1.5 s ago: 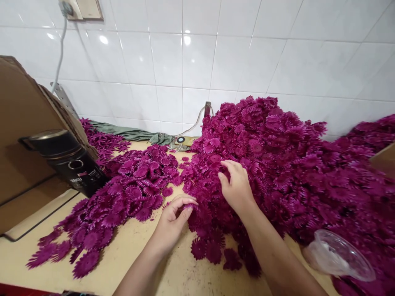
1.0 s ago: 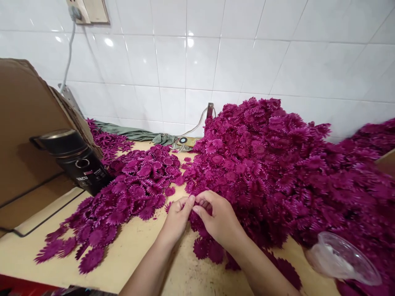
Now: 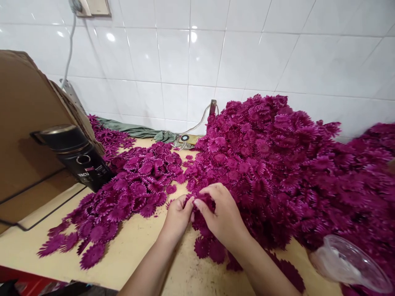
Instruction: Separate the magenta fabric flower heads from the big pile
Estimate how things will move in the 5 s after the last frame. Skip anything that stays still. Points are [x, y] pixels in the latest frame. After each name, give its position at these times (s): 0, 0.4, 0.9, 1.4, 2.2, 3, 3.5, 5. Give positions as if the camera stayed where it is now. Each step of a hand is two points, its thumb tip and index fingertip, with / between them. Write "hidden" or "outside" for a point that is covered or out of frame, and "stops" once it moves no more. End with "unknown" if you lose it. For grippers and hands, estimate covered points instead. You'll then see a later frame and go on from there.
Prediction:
left hand: [200, 196]/[192, 211] [206, 202]/[203, 212] [202, 197]/[193, 213] [203, 200]/[198, 213] [200, 198]/[199, 213] [203, 198]/[198, 206] [204, 198]/[194, 210] [200, 197]/[199, 194]
right hand: [202, 199]/[200, 196] [207, 196]/[199, 198] [211, 189]/[204, 184] [219, 188]/[211, 187] [202, 207]/[198, 204] [205, 197]/[200, 194] [205, 191]/[203, 191] [210, 177]/[216, 192]

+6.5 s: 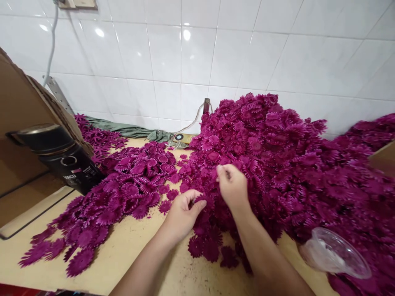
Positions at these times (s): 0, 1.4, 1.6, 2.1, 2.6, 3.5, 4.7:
stack of magenta fabric flower heads: [196, 202] [189, 192] [191, 193] [190, 199] [184, 205] [186, 204] [199, 197]
left hand: [207, 201]/[205, 207] [196, 192]/[193, 196] [197, 195]/[191, 204] [193, 189]/[181, 206] [195, 200]/[190, 206] [193, 197]/[182, 214] [196, 195]/[196, 197]
right hand: [220, 167]/[219, 176] [195, 186]/[195, 190] [190, 196]/[191, 189] [193, 194]/[194, 196] [231, 168]/[231, 166] [214, 177]/[215, 182] [202, 198]/[202, 200]

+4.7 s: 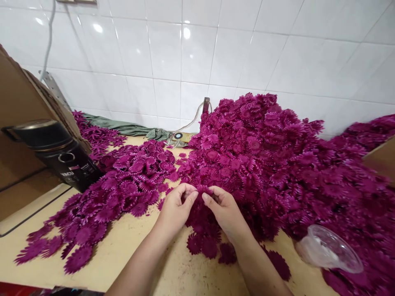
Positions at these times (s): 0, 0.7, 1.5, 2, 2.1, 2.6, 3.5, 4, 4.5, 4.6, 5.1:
stack of magenta fabric flower heads: [199, 194] [201, 192] [204, 190] [203, 188] [200, 187] [209, 195] [201, 185] [207, 188] [206, 173] [197, 167] [159, 153]
left hand: [195, 192]/[196, 195] [209, 192]/[203, 198] [207, 185]/[198, 198] [202, 187]/[199, 191] [202, 188]/[203, 181] [215, 192]/[215, 194] [203, 182]/[200, 178] [211, 179]/[200, 194] [209, 175]/[210, 167] [197, 165]/[200, 161] [162, 156]/[164, 155]
right hand: [202, 195]/[201, 197] [204, 193]/[212, 208] [206, 192]/[204, 188] [209, 187]/[209, 192] [211, 185]/[215, 194] [214, 186]/[219, 201] [215, 185]/[213, 175] [206, 186]/[205, 188] [233, 172]/[238, 166] [232, 177]/[235, 167] [231, 197]/[227, 197]

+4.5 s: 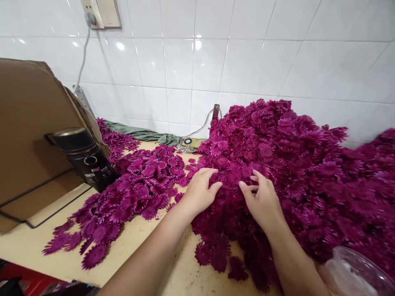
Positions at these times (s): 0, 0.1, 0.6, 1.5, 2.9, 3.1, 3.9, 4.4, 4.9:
stack of magenta fabric flower heads: [215, 180] [206, 173] [169, 158] hidden hidden hidden hidden hidden hidden
clump of magenta fabric flower heads: hidden hidden hidden [269, 215] [382, 243] [307, 215] hidden hidden hidden
left hand: [218, 183]/[219, 174] [206, 172]/[209, 168] [172, 161]/[174, 160] [229, 231]/[231, 210] [230, 232]/[236, 232] [237, 209]/[242, 208] [213, 180]/[217, 170] [214, 168]/[228, 163] unknown
right hand: [243, 181]/[249, 174] [243, 186]/[246, 176] [242, 207]/[237, 206] [279, 208]/[273, 210] [372, 238]/[368, 243] [299, 210]/[302, 222] [204, 170]/[208, 163] [222, 162]/[214, 151] [222, 171]/[224, 143]

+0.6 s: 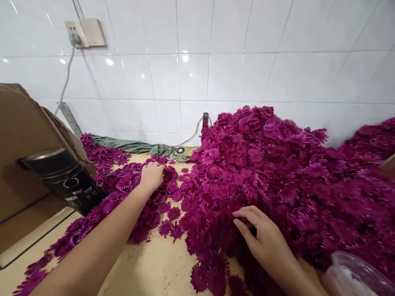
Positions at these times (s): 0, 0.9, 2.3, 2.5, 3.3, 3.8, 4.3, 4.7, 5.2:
clump of magenta fabric flower heads: hidden [264, 225] [377, 246] [301, 222] hidden hidden hidden hidden hidden
left hand: [164, 174]/[166, 172] [225, 248]/[226, 223] [226, 250]/[233, 248] [231, 223]/[237, 220] [205, 193]/[209, 181] [203, 181]/[219, 174] unknown
right hand: [237, 219]/[232, 218] [273, 218]/[268, 219] [366, 241]/[363, 246] [292, 218]/[297, 231] [194, 184]/[199, 174] [211, 174]/[204, 162] [208, 187]/[211, 154] [230, 184]/[217, 157] [242, 180]/[210, 161]

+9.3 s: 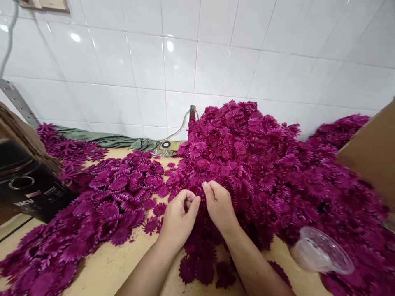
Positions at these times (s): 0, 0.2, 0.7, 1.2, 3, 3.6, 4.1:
clump of magenta fabric flower heads: [196, 200] [198, 189] [192, 196] [131, 255] [121, 264] stops
left hand: [199, 197]/[196, 204] [201, 197]/[198, 191] [195, 195]/[197, 192] [139, 245]/[146, 245] [213, 149]/[207, 142] [261, 156]/[229, 137] [258, 167]/[226, 145]
right hand: [204, 184]/[204, 197] [198, 191]/[199, 181] [200, 189]/[198, 200] [148, 186]/[155, 177] [242, 161]/[211, 154] [269, 163]/[228, 145] [262, 171]/[226, 151]

